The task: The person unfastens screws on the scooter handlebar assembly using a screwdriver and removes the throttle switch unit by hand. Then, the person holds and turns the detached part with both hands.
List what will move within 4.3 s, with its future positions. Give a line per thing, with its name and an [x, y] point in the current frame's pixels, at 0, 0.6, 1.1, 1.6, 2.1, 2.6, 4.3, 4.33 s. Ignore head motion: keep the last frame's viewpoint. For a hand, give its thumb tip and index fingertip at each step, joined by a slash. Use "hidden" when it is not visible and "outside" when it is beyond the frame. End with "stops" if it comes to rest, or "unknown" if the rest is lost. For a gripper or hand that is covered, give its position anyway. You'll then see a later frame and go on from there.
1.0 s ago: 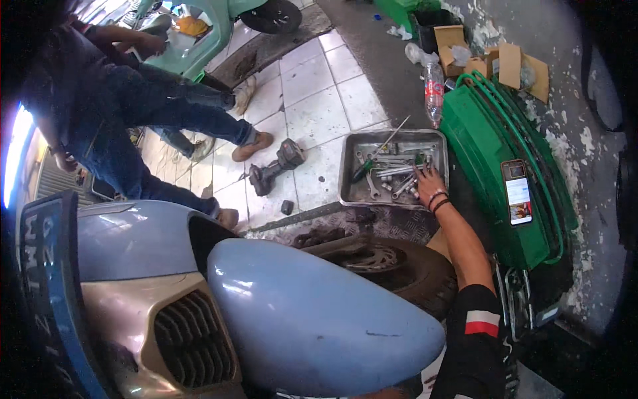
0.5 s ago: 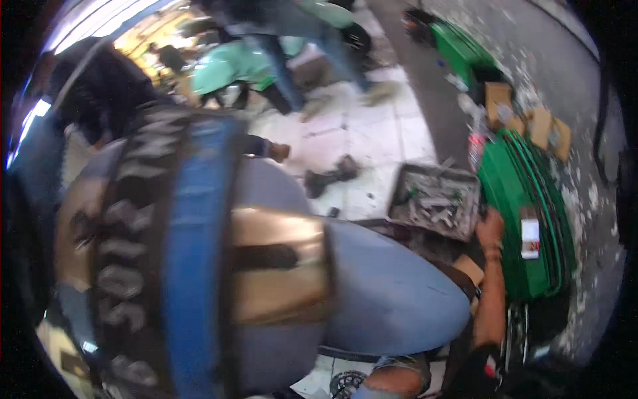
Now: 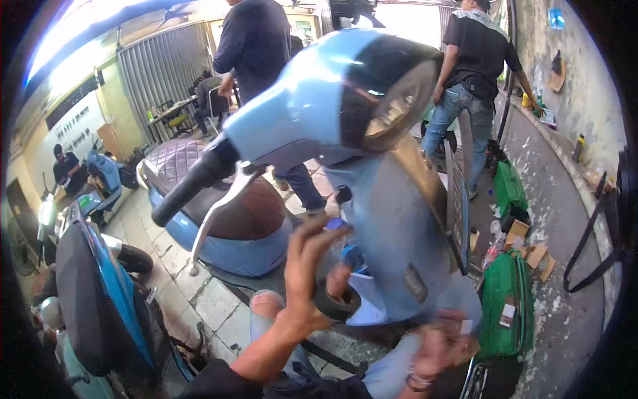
roll of black tape: [337, 301] [262, 306] [282, 296] [296, 302] [300, 302] [280, 301] [310, 312] [310, 312]
small metal hex key: [466, 326] [305, 311] [333, 306] [332, 305] [318, 302] [327, 277] [307, 280] [307, 280]
left hand: [339, 257]/[332, 222] [250, 306]/[243, 276] [278, 317]/[264, 275] [280, 290]/[291, 286] [280, 290]/[291, 283] [262, 291]/[273, 291] [299, 311]/[302, 296] [300, 310]/[302, 294]
right hand: [434, 330]/[444, 317] [262, 313]/[272, 297] [296, 312]/[301, 288] [296, 308]/[305, 292] [297, 308]/[307, 293] [325, 282]/[331, 275] [307, 320]/[320, 303] [307, 320]/[319, 303]

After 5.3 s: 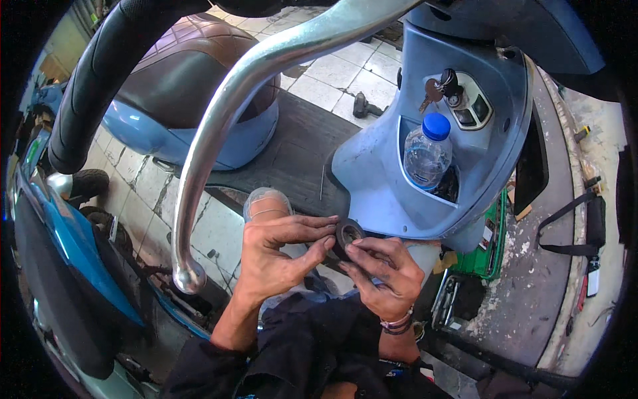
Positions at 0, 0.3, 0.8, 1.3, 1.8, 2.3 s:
roll of black tape: [349, 236] [351, 240] [360, 240] [361, 242] [352, 260] [358, 271]
left hand: [330, 238]/[330, 228] [330, 240]/[333, 232] [336, 247]/[337, 235] [334, 247]/[334, 238] [318, 256]/[322, 258] [330, 277]/[335, 252]
right hand: [347, 262]/[353, 244] [346, 266]/[352, 248] [354, 265]/[364, 245] [360, 266]/[355, 252] [367, 265]/[371, 248] [375, 251]/[368, 243]

